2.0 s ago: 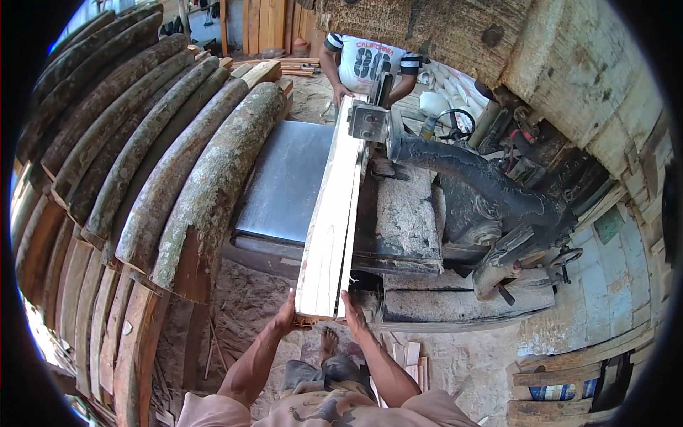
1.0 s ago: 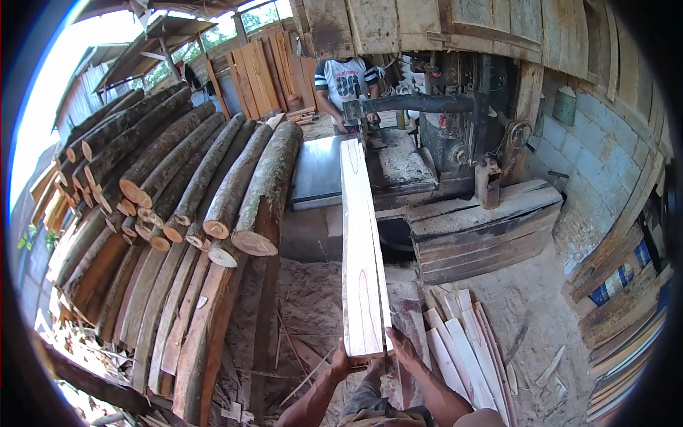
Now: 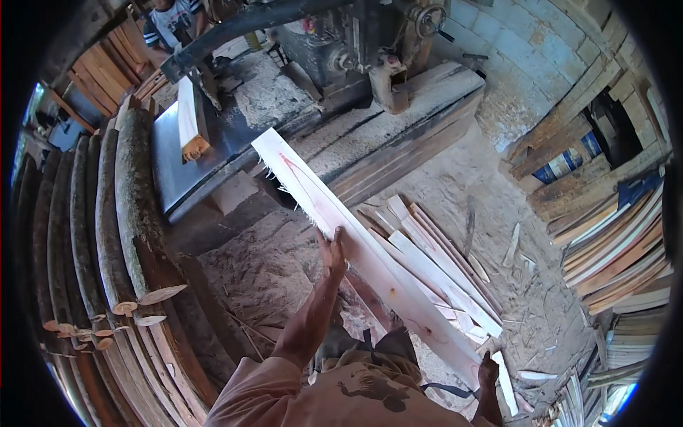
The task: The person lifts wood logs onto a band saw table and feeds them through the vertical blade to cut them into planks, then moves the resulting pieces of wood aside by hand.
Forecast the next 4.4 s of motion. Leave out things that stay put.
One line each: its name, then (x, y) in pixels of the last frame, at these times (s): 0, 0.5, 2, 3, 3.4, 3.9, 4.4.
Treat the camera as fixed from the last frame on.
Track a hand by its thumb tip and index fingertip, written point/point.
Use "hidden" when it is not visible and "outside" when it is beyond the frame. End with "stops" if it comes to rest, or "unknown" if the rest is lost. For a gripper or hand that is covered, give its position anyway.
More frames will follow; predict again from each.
squared pale timber: (191, 117) hidden (197, 160) (259, 270) (186, 147) stops
pale plank with red grain: (368, 256) (455, 274) hidden hidden hidden hidden hidden
pale sawn plank: hidden hidden (249, 157) (317, 238) (325, 232) (446, 263) hidden
left hand: (337, 228)/(321, 223) (323, 330)/(323, 328) (244, 250)/(263, 245) (313, 356)/(334, 345) (289, 232)/(289, 231) (352, 327)/(350, 321) (272, 325)/(273, 324)
right hand: (484, 355)/(485, 356) (436, 317)/(431, 323) (272, 225)/(280, 224) (416, 342)/(403, 345) (464, 347)/(469, 344) (485, 331)/(479, 336) (357, 266)/(359, 268)

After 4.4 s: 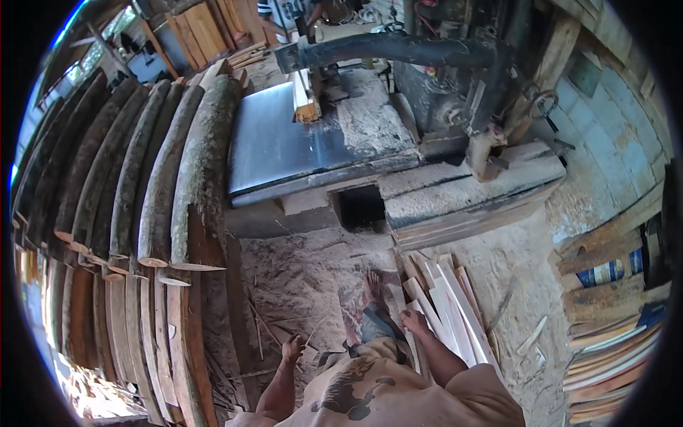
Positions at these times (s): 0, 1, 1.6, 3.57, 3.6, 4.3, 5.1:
squared pale timber: (305, 94) (303, 156) (312, 241) (303, 93) (303, 93) (304, 136) (324, 242)
pale sawn plank: hidden hidden (338, 203) (493, 300) stops
left hand: (296, 336)/(296, 336) (302, 239)/(325, 247) (324, 342)/(339, 334) (300, 319)/(301, 320) (301, 312)/(303, 313) (305, 206)/(326, 217) (332, 340)/(355, 339)
right hand: (398, 313)/(398, 315) (330, 229)/(336, 225) (356, 343)/(358, 326) (394, 298)/(397, 296) (389, 289)/(392, 287) (323, 207)/(330, 203) (353, 356)/(356, 337)

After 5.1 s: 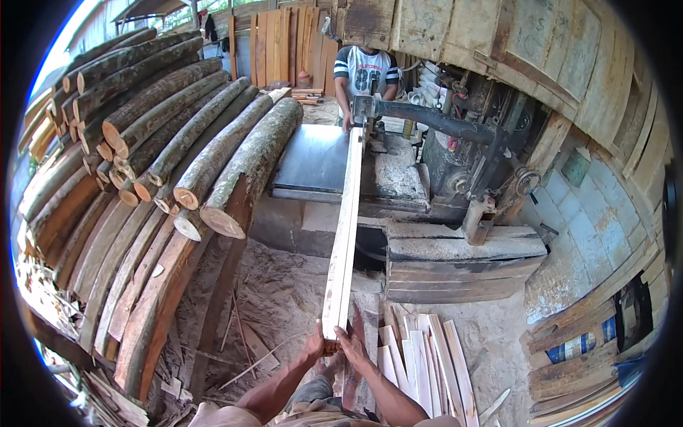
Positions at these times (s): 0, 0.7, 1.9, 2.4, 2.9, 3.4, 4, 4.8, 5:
squared pale timber: (345, 235) (337, 194) (363, 139) (356, 167) (352, 185) (347, 236) (337, 219) (348, 171) (351, 159)
pale sawn plank: hidden hidden hidden hidden hidden hidden (368, 287) (439, 377) (455, 372)
left hand: (316, 322)/(334, 335) (325, 252)/(337, 265) (288, 299)/(289, 304) (343, 204)/(340, 209) (340, 264)/(339, 256) (332, 339)/(331, 326) (336, 313)/(336, 301) (379, 373)/(379, 373) (286, 347)/(286, 345)
right hand: (339, 329)/(342, 322) outside (372, 317)/(372, 320) (358, 202)/(359, 209) (346, 258)/(349, 257) (340, 337)/(341, 328) (378, 422)/(375, 420) outside (388, 383)/(388, 385)

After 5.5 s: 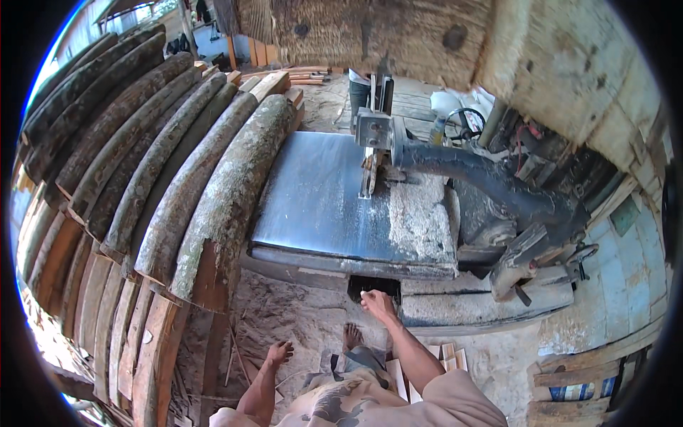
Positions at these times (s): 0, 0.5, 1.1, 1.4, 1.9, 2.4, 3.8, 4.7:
squared pale timber: (369, 165) (372, 178) (368, 215) (358, 266) (350, 362) outside hidden hidden
left hand: (288, 341)/(291, 343) (339, 289)/(342, 300) (369, 284)/(364, 273) (352, 353)/(349, 337) outside/(337, 410) (371, 406)/(380, 407) (188, 322)/(191, 318) (172, 163)/(187, 121)
right hand: (363, 294)/(363, 299) (369, 217)/(375, 222) (362, 308)/(372, 311) (346, 372)/(355, 372) outside outside (320, 297)/(318, 286) (489, 174)/(490, 175)

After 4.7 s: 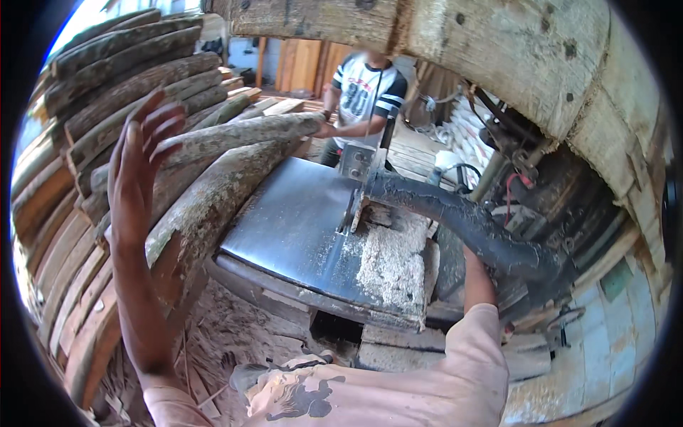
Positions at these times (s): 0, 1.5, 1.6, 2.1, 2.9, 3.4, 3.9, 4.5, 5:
slim lichen-covered log: (219, 139) (219, 139) (219, 139) (219, 139) (219, 139) (219, 139) (219, 139) (219, 139) (306, 212)
small red knob: hidden (377, 149) (378, 150) (383, 148) (367, 161) hidden hidden hidden hidden
left hand: (130, 121)/(160, 94) outside outside unknown
right hand: (467, 227)/(469, 228) (383, 150)/(383, 146) (381, 154)/(380, 150) (389, 154)/(390, 148) (374, 163)/(373, 155) (450, 208)/(469, 198) (329, 415)/(342, 409) (307, 408)/(312, 405) (340, 260)/(339, 267)

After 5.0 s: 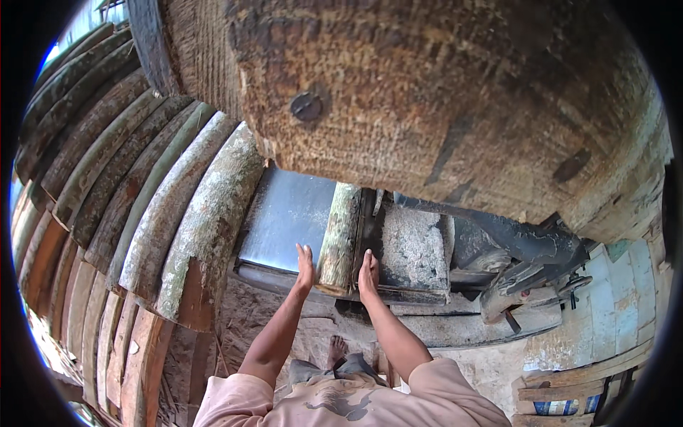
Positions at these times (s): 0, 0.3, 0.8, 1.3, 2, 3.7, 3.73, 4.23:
slim lichen-covered log: (341, 230) (335, 243) (334, 303) (317, 400) (317, 412) (353, 187) stops
left hand: (305, 251)/(301, 248) (287, 293)/(311, 300) (284, 361)/(319, 365) (272, 420)/(309, 418) outside unknown
right hand: (369, 251)/(367, 254) (350, 294)/(343, 300) (343, 367)/(334, 362) outside/(329, 421) outside (370, 421)/(370, 418) (368, 421)/(369, 419) (366, 367)/(366, 365)

